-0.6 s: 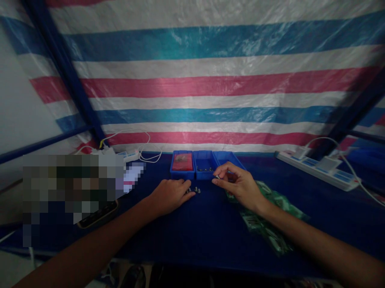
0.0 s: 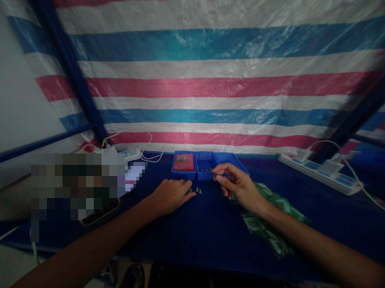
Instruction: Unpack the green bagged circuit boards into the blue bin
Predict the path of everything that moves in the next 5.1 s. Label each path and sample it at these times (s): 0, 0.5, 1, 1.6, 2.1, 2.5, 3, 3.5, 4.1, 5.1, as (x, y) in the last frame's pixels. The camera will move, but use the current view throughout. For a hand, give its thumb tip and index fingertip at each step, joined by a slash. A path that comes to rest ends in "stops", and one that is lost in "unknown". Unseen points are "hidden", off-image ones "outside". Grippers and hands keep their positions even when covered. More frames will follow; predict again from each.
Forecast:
small metal screw: (200, 191) (200, 191) (200, 191) (200, 191) (200, 191) hidden hidden hidden hidden (217, 172)
left hand: (194, 194)/(188, 191) (193, 194)/(187, 191) (194, 194)/(187, 191) (193, 193)/(189, 189) (194, 193)/(200, 183) (195, 192)/(194, 190) (192, 191)/(191, 188) stops
right hand: (216, 176)/(215, 173) (216, 175)/(215, 170) (214, 178)/(217, 175) (222, 173)/(216, 171) (213, 188)/(204, 187) (208, 201)/(195, 197) (208, 199)/(198, 198) (211, 195)/(208, 199) (213, 190)/(211, 192) (218, 172)/(213, 170)

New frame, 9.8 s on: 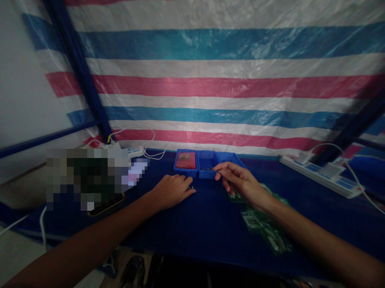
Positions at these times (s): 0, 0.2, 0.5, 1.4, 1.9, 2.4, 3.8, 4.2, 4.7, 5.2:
small metal screw: (219, 171) (219, 171) (218, 171) (218, 171) (218, 172) (218, 172) (217, 175) (217, 179) (217, 176) (221, 170)
right hand: (220, 171)/(215, 170) (219, 171)/(215, 170) (219, 171)/(215, 171) (219, 171)/(215, 171) (219, 171)/(215, 171) (219, 171)/(215, 171) (216, 177)/(215, 172) (215, 181)/(216, 173) (217, 179)/(216, 173) (222, 168)/(216, 168)

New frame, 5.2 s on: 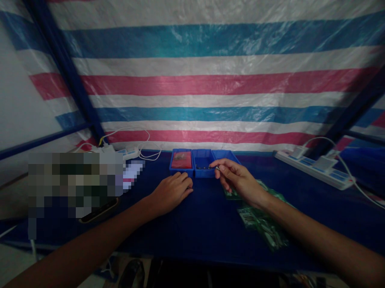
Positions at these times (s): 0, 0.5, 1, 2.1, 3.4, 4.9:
right hand: (217, 167)/(212, 166) (213, 175)/(216, 170) (213, 175)/(216, 171) (214, 174)/(216, 170) (213, 175)/(216, 171) (215, 169)/(211, 169)

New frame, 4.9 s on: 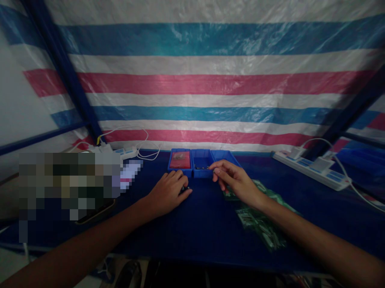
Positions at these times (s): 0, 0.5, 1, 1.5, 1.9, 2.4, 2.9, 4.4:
left hand: (191, 190)/(186, 188) (192, 192)/(192, 187) (190, 190)/(195, 186) (189, 189)/(192, 188) (189, 189)/(192, 189) (190, 189)/(192, 192) (181, 196)/(195, 193) (185, 191)/(195, 190)
right hand: (214, 169)/(210, 169) (212, 173)/(209, 170) (212, 172)/(208, 175) (211, 177)/(208, 173) (210, 179)/(214, 174) (216, 171)/(211, 168) (213, 174)/(212, 169) (213, 174)/(211, 168)

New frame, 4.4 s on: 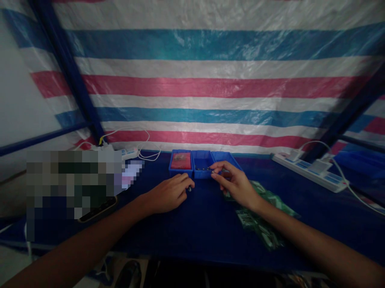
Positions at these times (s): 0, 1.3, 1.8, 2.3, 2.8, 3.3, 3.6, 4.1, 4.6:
left hand: (185, 190)/(195, 190) (186, 191)/(194, 191) (187, 188)/(192, 185) (189, 190)/(189, 188) (191, 187)/(192, 182) (190, 183)/(193, 171) (191, 183)/(195, 173) (188, 178)/(189, 176) (189, 186)/(183, 184)
right hand: (213, 174)/(211, 168) (212, 177)/(213, 173) (217, 172)/(213, 170) (216, 174)/(209, 166) (213, 178)/(208, 172) (214, 175)/(214, 160) (214, 175)/(216, 161) (215, 175)/(214, 168) (216, 175)/(216, 166)

